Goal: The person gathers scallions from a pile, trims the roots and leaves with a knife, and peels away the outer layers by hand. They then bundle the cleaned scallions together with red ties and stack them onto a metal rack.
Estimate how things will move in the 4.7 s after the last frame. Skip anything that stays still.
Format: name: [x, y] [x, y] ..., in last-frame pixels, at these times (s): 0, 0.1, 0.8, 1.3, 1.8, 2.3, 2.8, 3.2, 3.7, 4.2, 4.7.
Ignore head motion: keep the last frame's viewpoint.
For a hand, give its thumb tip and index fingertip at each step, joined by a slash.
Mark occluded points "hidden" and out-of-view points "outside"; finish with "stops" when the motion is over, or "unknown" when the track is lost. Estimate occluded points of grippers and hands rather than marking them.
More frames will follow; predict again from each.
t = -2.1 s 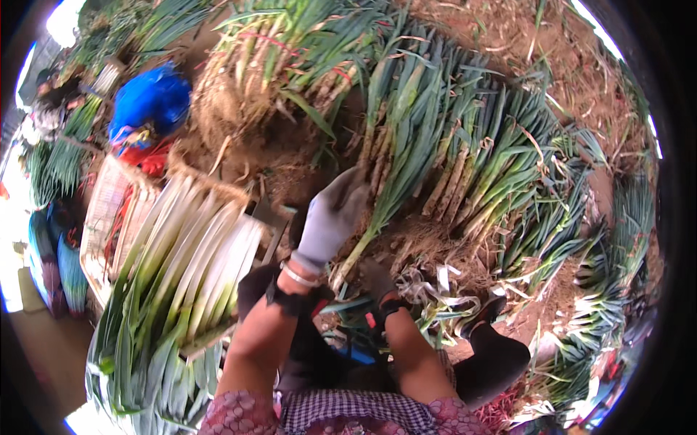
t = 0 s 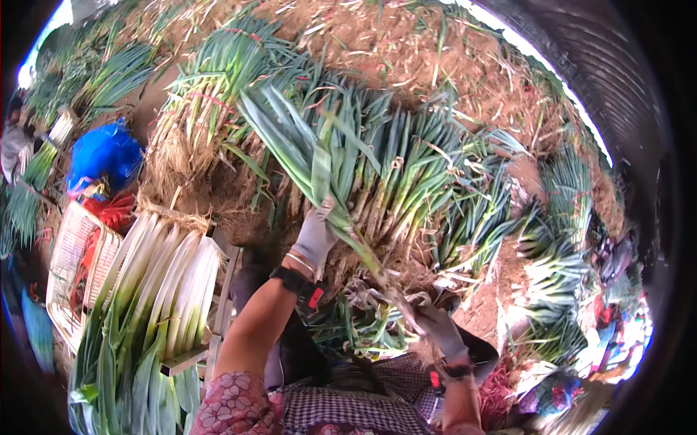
large scallion with broad fanned leaves: [329, 209] [308, 200] [322, 183] [280, 172] [309, 184] [314, 203] [288, 181] [284, 178] [302, 154] [298, 160] [306, 156]
left hand: [329, 195]/[344, 193] [320, 198]/[329, 193] [326, 197]/[328, 188] [292, 176]/[297, 177] [321, 190]/[323, 178] [318, 208]/[323, 191] [301, 185]/[310, 174] [289, 184]/[304, 170] [337, 207]/[336, 209] [343, 209]/[340, 212] [346, 201]/[344, 201]
right hand: [412, 321]/[410, 307] [363, 277]/[373, 243] [339, 234]/[337, 226] [345, 302]/[349, 296] [325, 235]/[331, 224] [333, 242]/[331, 237] [370, 301]/[372, 293] [325, 290]/[328, 277] [334, 252]/[333, 250] [377, 313]/[375, 313] [385, 318]/[397, 293]

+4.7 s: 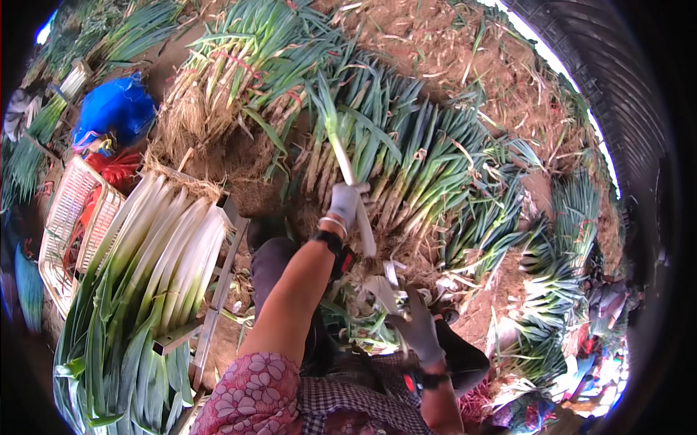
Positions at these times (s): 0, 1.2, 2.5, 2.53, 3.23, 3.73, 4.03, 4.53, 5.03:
large scallion with broad fanned leaves: [333, 133] [468, 176] [130, 330] [132, 327] [149, 336] [148, 317] [157, 318] [154, 327] [150, 339]
left hand: [368, 185]/[366, 185] [415, 216]/[392, 153] [135, 354]/[110, 332] [135, 357]/[110, 335] [146, 368]/[126, 344] [161, 371]/[167, 360] [154, 359]/[156, 350] [161, 371]/[176, 363] [155, 426]/[153, 427]
right hand: [391, 313]/[407, 289] [542, 185]/[533, 163] [218, 351]/[219, 339] [237, 374]/[237, 362] [172, 310]/[153, 296] [166, 301]/[151, 285] [174, 299]/[162, 285] [185, 292]/[177, 286] [187, 290]/[181, 281]

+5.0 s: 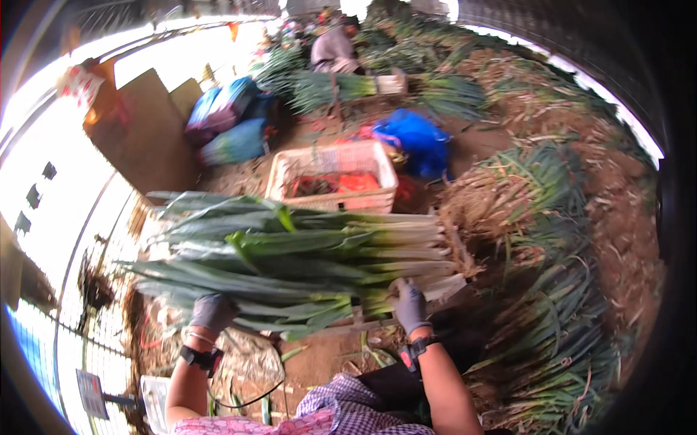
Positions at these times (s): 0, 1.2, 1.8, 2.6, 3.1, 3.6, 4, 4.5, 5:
left hand: [238, 308]/[231, 306] [265, 234]/[257, 231] [266, 366]/[271, 368] [164, 266]/[160, 264] [355, 238]/[368, 199] [497, 360]/[515, 351] [490, 379]/[494, 375] [491, 384]/[495, 381] [493, 387]/[499, 382]
right hand: [390, 297]/[395, 289] [349, 264]/[356, 239] [342, 260]/[350, 234] [342, 262]/[349, 236] [382, 260]/[386, 242] [496, 366]/[496, 369] [471, 353]/[478, 351] [455, 372]/[464, 368] [496, 391]/[501, 394]

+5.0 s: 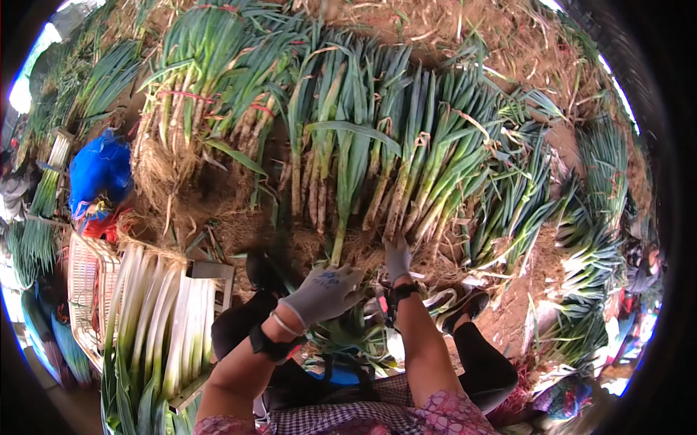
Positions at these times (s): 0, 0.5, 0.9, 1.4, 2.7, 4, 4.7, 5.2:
long scallion with narrow leaves: [412, 174] [396, 159] [409, 193] [413, 206] [327, 208] [329, 194] [258, 175] [264, 165]
left hand: [359, 294]/[361, 275] [355, 295]/[354, 277] [357, 290]/[353, 277] [378, 248]/[373, 242] [294, 250]/[308, 211] [316, 231]/[329, 207] [239, 200]/[240, 182] [233, 205]/[264, 185]
right hand: [387, 239]/[397, 231] [355, 225]/[363, 226] [387, 284]/[381, 280] [408, 356]/[413, 340] [326, 255]/[331, 230] [324, 257]/[338, 237] [389, 337]/[397, 324] [327, 312]/[338, 293]

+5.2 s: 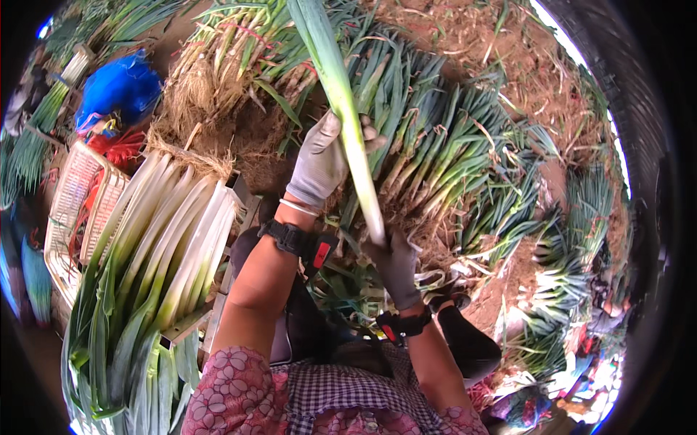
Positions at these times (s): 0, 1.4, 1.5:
long scallion with narrow leaves: [343, 103] [323, 97] [325, 98]
left hand: [334, 116]/[358, 111] [359, 154]/[358, 155] [361, 154]/[359, 155]
right hand: [366, 244]/[377, 229] [381, 270]/[376, 262] [385, 276]/[381, 268]

